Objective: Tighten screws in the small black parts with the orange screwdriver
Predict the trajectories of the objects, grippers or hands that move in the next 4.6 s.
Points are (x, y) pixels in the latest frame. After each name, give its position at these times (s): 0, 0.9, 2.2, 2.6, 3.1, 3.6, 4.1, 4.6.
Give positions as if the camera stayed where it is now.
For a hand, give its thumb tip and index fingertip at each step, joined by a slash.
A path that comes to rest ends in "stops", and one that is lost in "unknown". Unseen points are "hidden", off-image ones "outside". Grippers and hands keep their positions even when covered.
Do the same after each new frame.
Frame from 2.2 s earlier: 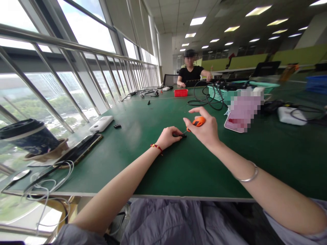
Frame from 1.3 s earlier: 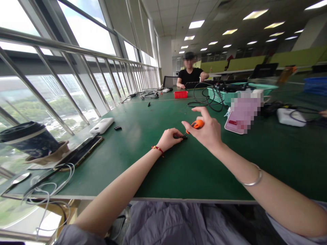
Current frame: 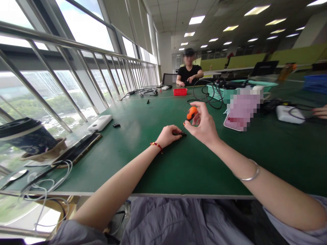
orange screwdriver: (191, 116) (193, 123) (193, 119) (194, 121) (191, 118) stops
right hand: (186, 122)/(190, 107) (185, 122)/(186, 117) (185, 122)/(193, 103) (186, 121)/(189, 112) (185, 122)/(188, 110) (185, 122)/(189, 110) (185, 122)/(189, 108) (185, 122)/(187, 111)

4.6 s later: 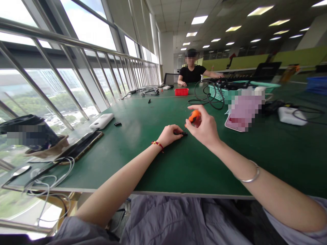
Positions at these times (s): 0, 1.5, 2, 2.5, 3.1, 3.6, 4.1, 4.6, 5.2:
orange screwdriver: (193, 118) (195, 116) (196, 124) (197, 122) (201, 120) (198, 115) (200, 114) (198, 116) (199, 119)
right hand: (186, 121)/(189, 111) (187, 120)/(193, 108) (186, 121)/(191, 109) (189, 120)/(191, 121) (196, 118)/(197, 125) (190, 116)/(197, 108) (191, 116)/(198, 106) (189, 118)/(196, 106) (191, 116)/(196, 110)

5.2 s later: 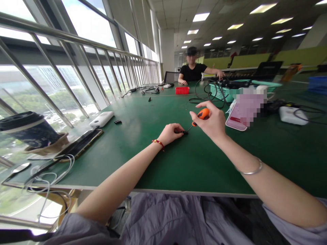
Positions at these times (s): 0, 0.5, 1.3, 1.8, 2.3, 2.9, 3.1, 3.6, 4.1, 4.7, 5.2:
orange screwdriver: (200, 117) (203, 116) (201, 114) (193, 112) (197, 112) (202, 118) (200, 116) (189, 129) stops
right hand: (192, 114)/(197, 108) (192, 113)/(197, 112) (191, 115)/(198, 106) (190, 116)/(199, 102) (192, 117)/(196, 106) (196, 116)/(194, 119) (194, 118)/(192, 118) (188, 132)/(186, 132) (187, 131)/(186, 131) (187, 133)/(186, 131) (188, 134)/(187, 132)

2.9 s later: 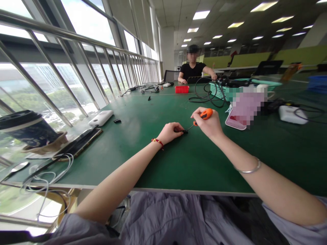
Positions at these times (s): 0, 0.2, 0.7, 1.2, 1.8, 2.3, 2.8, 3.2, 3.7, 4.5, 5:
orange screwdriver: (202, 117) (200, 115) (189, 128) (188, 127) (187, 128) (188, 128) (194, 120) (193, 121) (193, 122) (192, 123) (204, 111)
small black plastic part: (181, 131) (182, 131) (180, 130) (180, 130) (182, 132) (182, 132) (179, 131) (147, 127) (144, 126) (144, 127) (173, 129)
left hand: (182, 134)/(184, 133) (183, 134)/(184, 133) (182, 134)/(183, 132) (181, 133)/(182, 130) (181, 133)/(182, 131) (182, 134)/(182, 132) (178, 133)/(178, 133) (149, 128)/(146, 127) (145, 125)/(142, 125) (144, 127)/(143, 126) (174, 131)/(173, 130)
right hand: (195, 115)/(193, 118) (194, 117)/(192, 117) (188, 131)/(186, 131) (187, 130)/(186, 130) (187, 133)/(186, 130) (187, 133)/(186, 131) (190, 124)/(192, 124) (189, 125)/(191, 125) (189, 125)/(191, 125) (188, 127)/(190, 127) (196, 110)/(197, 114)

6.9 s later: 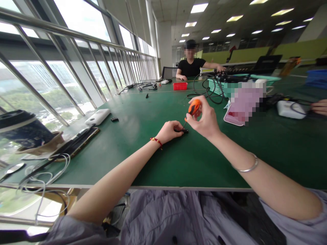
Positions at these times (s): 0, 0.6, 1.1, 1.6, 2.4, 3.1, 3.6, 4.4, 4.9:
orange screwdriver: (192, 111) (194, 117) (197, 116) (201, 113) (200, 113) (199, 111) (198, 110) (197, 113) (198, 115)
right hand: (186, 115)/(190, 106) (182, 116)/(188, 107) (189, 111)/(194, 118) (194, 110)/(198, 117) (191, 109)/(195, 112) (191, 111)/(195, 107) (191, 111)/(194, 105) (189, 110)/(192, 109) (188, 111)/(190, 116)

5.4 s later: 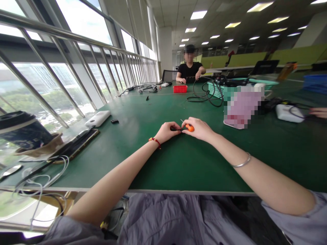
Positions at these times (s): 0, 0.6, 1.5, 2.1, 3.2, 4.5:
orange screwdriver: (189, 127) (188, 129) (192, 123) (191, 126) (199, 119) (197, 120)
small black plastic part: (177, 129) (177, 130) (180, 131) (181, 131) (172, 129) (139, 128)
left hand: (181, 133)/(180, 132) (182, 133)/(180, 132) (181, 131)/(181, 130) (179, 132)/(179, 131) (171, 132)/(170, 132) (139, 127)/(136, 126)
right hand: (184, 131)/(183, 129) (185, 132)/(183, 130) (185, 128)/(185, 129) (185, 132)/(184, 129) (194, 120)/(193, 121) (192, 122)/(191, 123)

